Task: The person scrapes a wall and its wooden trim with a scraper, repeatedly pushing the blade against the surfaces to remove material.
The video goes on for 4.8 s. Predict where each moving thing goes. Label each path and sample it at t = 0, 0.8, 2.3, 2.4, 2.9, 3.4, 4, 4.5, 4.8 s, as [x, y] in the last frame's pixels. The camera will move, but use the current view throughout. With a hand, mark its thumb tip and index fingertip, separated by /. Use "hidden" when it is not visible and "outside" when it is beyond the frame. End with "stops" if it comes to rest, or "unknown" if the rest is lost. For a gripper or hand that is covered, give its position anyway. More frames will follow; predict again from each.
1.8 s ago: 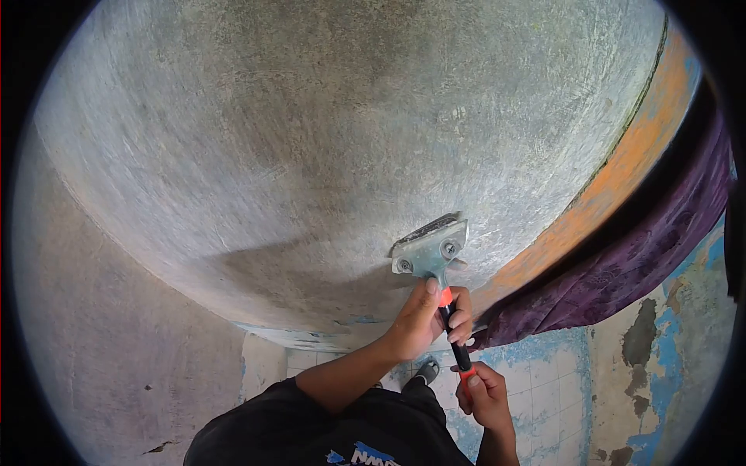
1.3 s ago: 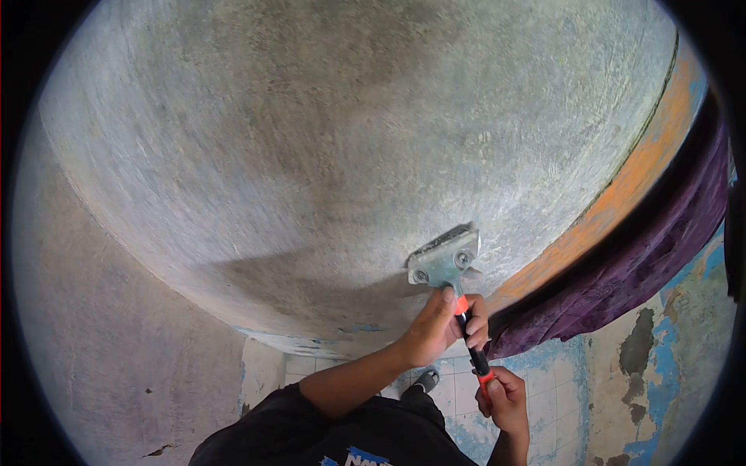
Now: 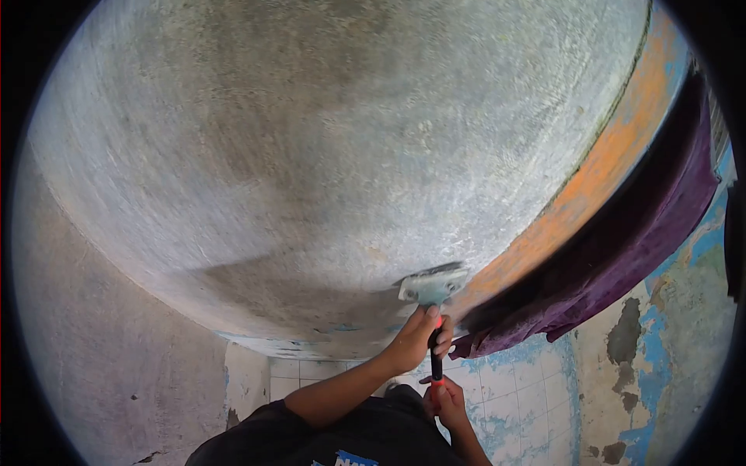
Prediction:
metal scraper with black and orange handle: [436, 317] [461, 305] [475, 307] [480, 301] [426, 318] [383, 308] [362, 318] [348, 314] [339, 317]
left hand: [434, 305]/[443, 333] [470, 291]/[478, 302] [482, 285]/[484, 332] [487, 278]/[488, 327] [423, 302]/[434, 340] [390, 297]/[391, 309] [361, 308]/[365, 321] [337, 301]/[349, 325] [329, 302]/[341, 326]
right hand: [439, 384]/[424, 384] [451, 370]/[427, 371] [477, 379]/[448, 380] [479, 377]/[451, 381] [443, 381]/[428, 392] [399, 364]/[381, 377] [372, 369]/[358, 378] [360, 369]/[349, 376] [355, 371]/[346, 380]

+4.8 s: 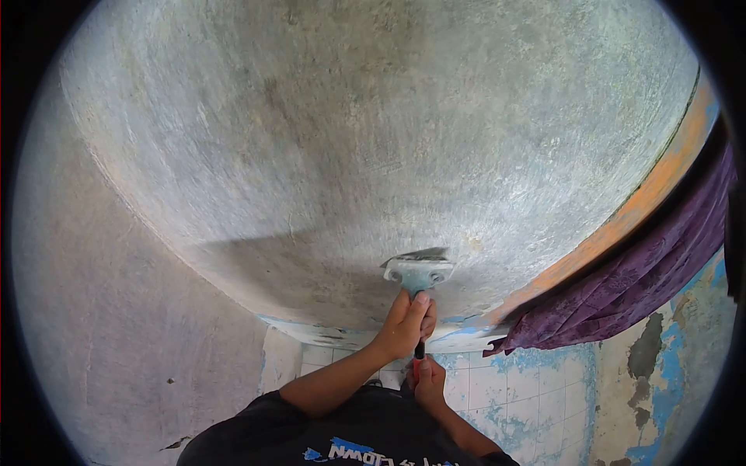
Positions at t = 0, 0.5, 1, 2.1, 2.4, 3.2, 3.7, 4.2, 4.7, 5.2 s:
metal scraper with black and orange handle: [418, 305] [418, 305] [415, 307] [418, 306] [443, 273] [463, 275] [476, 270] [507, 258] [482, 287] [543, 266]
left hand: [423, 290]/[427, 313] [426, 296]/[425, 313] [419, 292]/[423, 308] [424, 287]/[422, 326] [445, 246]/[444, 305] [476, 256]/[465, 301] [489, 250]/[471, 300] [535, 227]/[507, 283] [481, 259]/[481, 318] [549, 233]/[555, 295]
right hand: [423, 360]/[409, 369] [422, 362]/[407, 370] [417, 361]/[400, 371] [423, 356]/[409, 366] [443, 368]/[410, 367] [448, 354]/[414, 349] [457, 349]/[423, 345] [479, 342]/[438, 334] [466, 383]/[437, 365] [527, 368]/[496, 368]

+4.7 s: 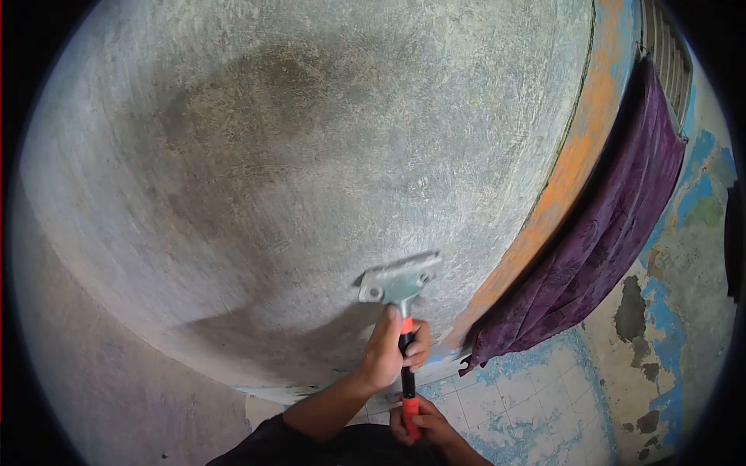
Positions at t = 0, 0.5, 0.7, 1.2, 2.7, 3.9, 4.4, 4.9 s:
metal scraper with black and orange handle: [406, 325] [458, 291] [448, 315] [470, 258] [466, 273] [453, 274] [437, 293] [421, 323]
left hand: [386, 304]/[407, 353] [446, 264]/[472, 318] [439, 298]/[471, 309] [455, 236]/[507, 253] [456, 244]/[498, 261] [441, 253]/[474, 252] [424, 274]/[465, 268] [409, 310]/[442, 334]
right hand: [420, 412]/[391, 401] [476, 385]/[445, 393] [472, 387]/[449, 395] [497, 355]/[472, 375] [467, 387]/[431, 396] [448, 395]/[409, 399] [437, 399]/[402, 402] [430, 404]/[404, 405]

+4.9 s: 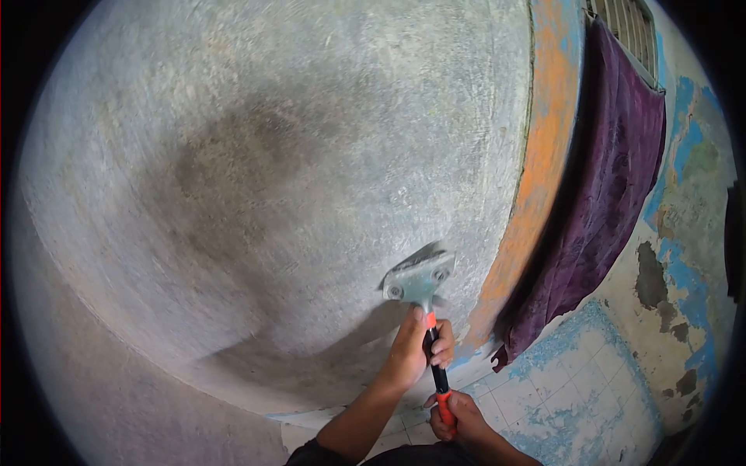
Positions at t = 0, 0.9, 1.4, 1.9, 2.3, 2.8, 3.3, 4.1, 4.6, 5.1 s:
metal scraper with black and orange handle: [429, 320] [472, 285] [479, 278] [479, 257] [467, 257] [473, 254] [522, 218] [575, 178] [581, 169] [569, 173]
left hand: [413, 308]/[449, 327] [466, 261]/[505, 288] [475, 257]/[508, 243] [472, 238]/[509, 214] [456, 247]/[497, 230] [463, 241]/[499, 219] [512, 197]/[557, 208] [585, 154]/[584, 153] [589, 142]/[589, 145] [577, 146]/[578, 150]
right hand: [452, 397]/[428, 403] [499, 362]/[497, 343] [512, 354]/[508, 334] [527, 334]/[511, 315] [529, 328]/[510, 311] [529, 335]/[509, 319] [555, 320]/[537, 300] [590, 278]/[571, 282] [594, 275]/[576, 276] [590, 284]/[567, 285]

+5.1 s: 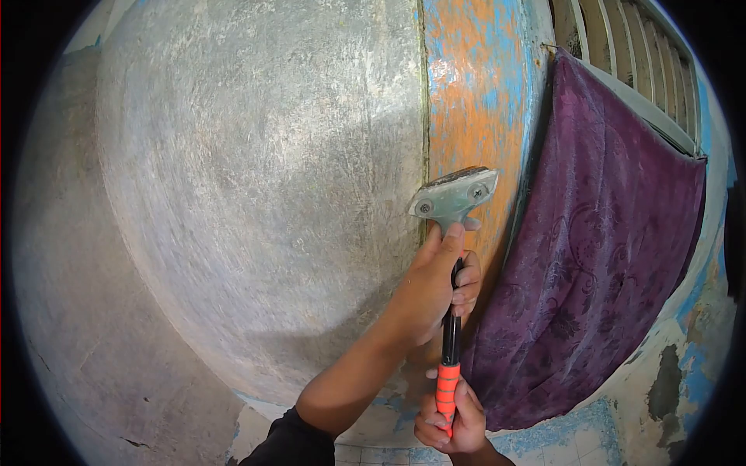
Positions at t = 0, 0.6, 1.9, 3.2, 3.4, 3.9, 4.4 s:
metal scraper with black and orange handle: [456, 255] [452, 250] [445, 281] [447, 277] [446, 276] [447, 272] [448, 280]
left hand: [456, 224]/[480, 229] [458, 218]/[475, 221] [448, 257]/[466, 255] [445, 259]/[468, 259] [446, 258]/[466, 260] [446, 254]/[467, 253] [451, 265]/[466, 259]
right hand: [467, 384]/[430, 371] [468, 375]/[428, 364] [452, 387]/[419, 373] [448, 394]/[416, 375] [447, 392]/[415, 374] [453, 390]/[418, 375] [454, 388]/[417, 383]

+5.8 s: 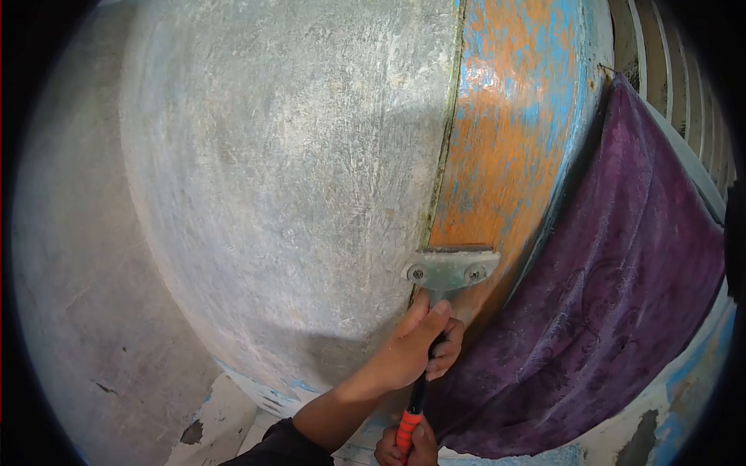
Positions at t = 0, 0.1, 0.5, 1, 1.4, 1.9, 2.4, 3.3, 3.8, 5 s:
metal scraper with black and orange handle: [438, 317] [438, 319] [437, 322] [441, 320] [440, 328] [445, 315] [447, 308] [448, 302] [447, 301] [453, 293]
left hand: [446, 303]/[461, 296] [444, 306]/[462, 298] [438, 307]/[460, 296] [444, 300]/[453, 307] [440, 308]/[462, 285] [443, 295]/[459, 298] [445, 290]/[472, 266] [451, 283]/[464, 289] [449, 282]/[471, 270] [449, 272]/[477, 256]
right hand: [421, 425]/[390, 422] [420, 427]/[388, 424] [415, 422]/[378, 449] [419, 418]/[381, 410] [416, 417]/[377, 438] [421, 417]/[385, 401] [426, 415]/[385, 444] [426, 416]/[390, 395] [425, 416]/[391, 395] [429, 411]/[389, 394]

